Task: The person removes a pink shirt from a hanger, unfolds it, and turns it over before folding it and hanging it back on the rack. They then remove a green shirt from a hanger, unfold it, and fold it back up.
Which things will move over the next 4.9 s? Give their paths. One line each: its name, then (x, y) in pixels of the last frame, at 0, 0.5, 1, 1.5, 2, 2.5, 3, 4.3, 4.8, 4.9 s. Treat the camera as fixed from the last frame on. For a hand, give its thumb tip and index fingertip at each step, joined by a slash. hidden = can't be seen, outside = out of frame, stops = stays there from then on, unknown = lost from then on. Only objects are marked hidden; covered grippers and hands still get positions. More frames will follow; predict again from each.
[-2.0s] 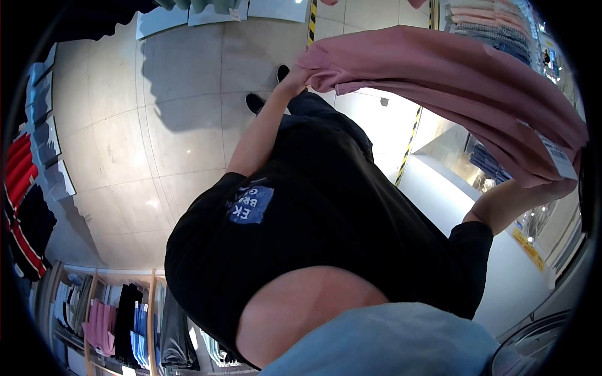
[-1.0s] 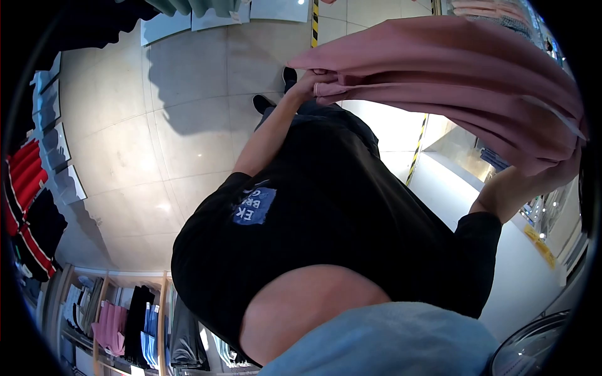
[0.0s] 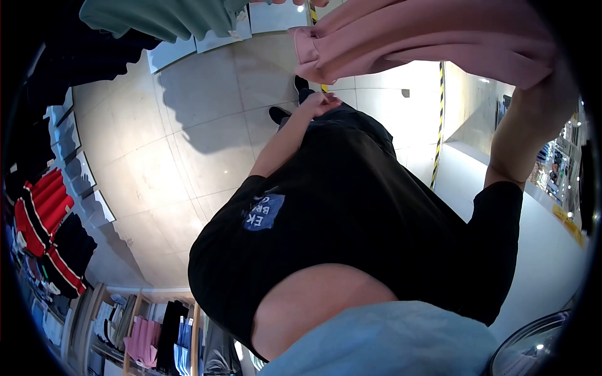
pink polo shirt: (437, 33) (405, 68) (351, 61) (319, 18) (362, 21) (330, 28) (329, 41) (313, 44) (311, 41) (305, 37)
left hand: (329, 101)/(333, 94) (310, 32)/(310, 20) outside (384, 6)/outside (412, 20)/(415, 1) (400, 28)/(403, 10) (391, 29)/(392, 12) (371, 27)/(372, 10) (366, 22)/(366, 5) (364, 22)/(364, 3)

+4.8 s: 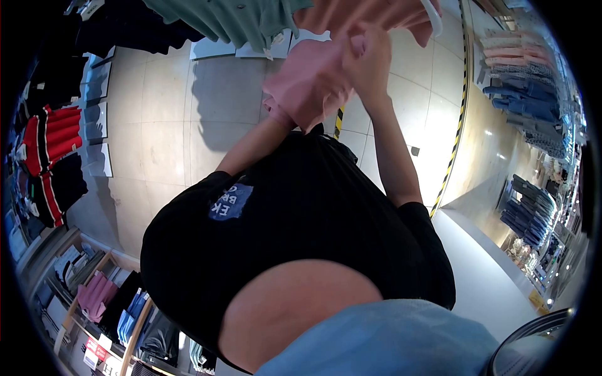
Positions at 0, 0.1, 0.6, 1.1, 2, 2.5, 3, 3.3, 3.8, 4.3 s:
pink polo shirt: (309, 80) (302, 76) (305, 61) (294, 53) (279, 58) (280, 68) (327, 100) (327, 85) (343, 89) (410, 29)
left hand: (357, 72)/(361, 56) (356, 72)/(359, 54) (346, 71)/(350, 54) (345, 68)/(349, 51) (336, 70)/(340, 52) (323, 70)/(326, 54) (293, 60)/(300, 48) (292, 52)/(299, 45) (293, 44)/(303, 42) outside
right hand: (344, 38)/(350, 31) (319, 66)/(321, 56) (288, 105)/(288, 99) (285, 115)/(268, 84) (289, 105)/(280, 92) (309, 87)/(306, 81) (358, 74)/(343, 68) (376, 79)/(361, 69) (388, 85)/(401, 65) (466, 22)/(478, 16)

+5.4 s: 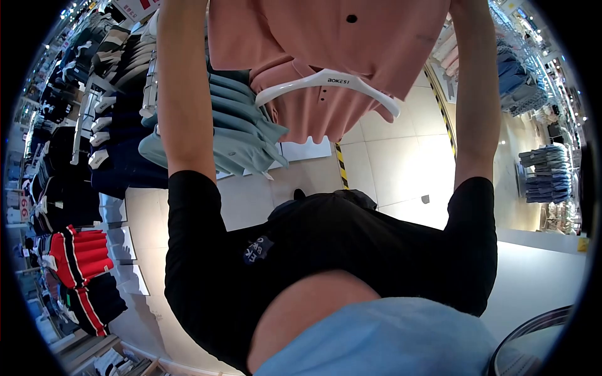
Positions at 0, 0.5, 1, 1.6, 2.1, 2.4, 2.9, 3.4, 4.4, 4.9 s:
pink polo shirt: hidden hidden hidden (332, 53) (341, 58) (344, 63) (343, 71) (335, 71) (334, 75) (349, 85)

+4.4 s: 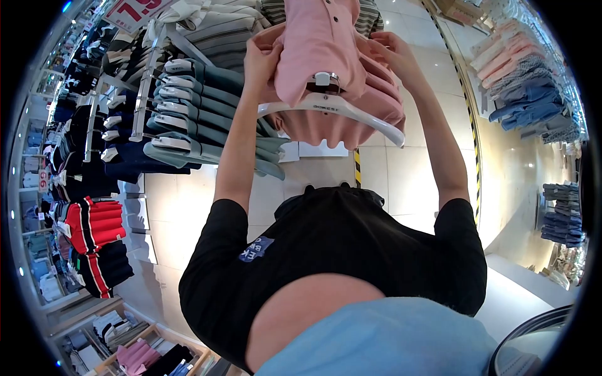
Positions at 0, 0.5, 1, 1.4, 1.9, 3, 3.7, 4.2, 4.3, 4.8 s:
pink polo shirt: (320, 45) (321, 49) (310, 51) (290, 47) (301, 38) (293, 52) stops
left hand: (279, 43)/(274, 38) (274, 86)/(268, 72) (279, 88)/(277, 76) (247, 90)/(246, 83) (277, 87)/(269, 76) (267, 131)/(261, 123) (206, 200)/(204, 195) (186, 198)/(185, 195) (176, 192)/(171, 189) (149, 157)/(151, 147)
right hand: (371, 41)/(371, 36) (388, 88)/(384, 78) (341, 48)/(345, 30) (323, 42)/(330, 23) (344, 62)/(347, 45) (349, 119)/(349, 121) (213, 164)/(209, 147) (214, 151)/(209, 137) (213, 150)/(209, 137) (206, 150)/(202, 139)

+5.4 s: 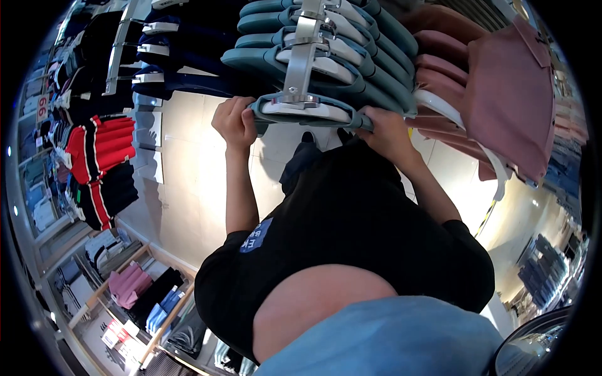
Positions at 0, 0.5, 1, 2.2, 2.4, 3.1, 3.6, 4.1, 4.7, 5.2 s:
green polo shirt: (303, 120) (312, 118) (314, 116) (305, 125) (302, 137) (307, 153) (307, 170) (307, 160) (314, 142) (317, 138)
left hand: (249, 105)/(253, 99) (244, 106)/(239, 96) (248, 105)/(240, 92) (266, 168)/(262, 150) (266, 174)/(263, 154) (302, 197)/(305, 171) (297, 212)/(305, 191) (294, 199)/(299, 178) (260, 172)/(263, 149) (267, 170)/(275, 162)
right hand: (358, 130)/(361, 118) (366, 128)/(368, 114) (359, 127)/(364, 118) (338, 177)/(352, 152) (331, 185)/(348, 160) (317, 206)/(327, 186) (310, 226)/(319, 207) (324, 201)/(332, 181) (347, 207)/(355, 187) (345, 200)/(348, 193)

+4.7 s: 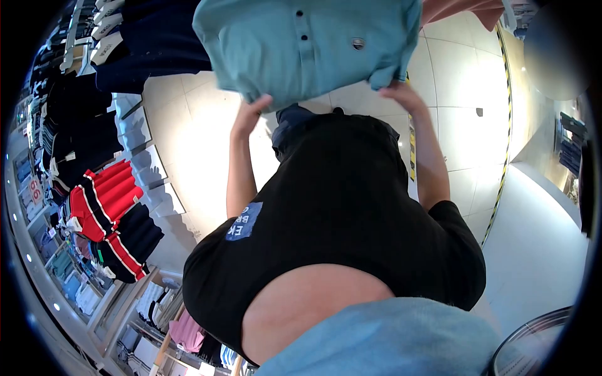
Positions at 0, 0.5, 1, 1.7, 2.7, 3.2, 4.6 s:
green polo shirt: (309, 56) (310, 51) (304, 47) (305, 51) (310, 42) (305, 30) (330, 42)
left hand: (260, 95)/(255, 79) (269, 95)/(276, 88) (260, 90)/(266, 81) (276, 89)/(273, 86) (278, 88)/(280, 85) (323, 78)/(324, 88) (361, 85)/(341, 91)
right hand: (382, 89)/(378, 70) (375, 83)/(374, 81) (390, 71)/(380, 71) (376, 81)/(375, 89) (391, 81)/(386, 88) (334, 85)/(326, 85) (352, 81)/(345, 69)

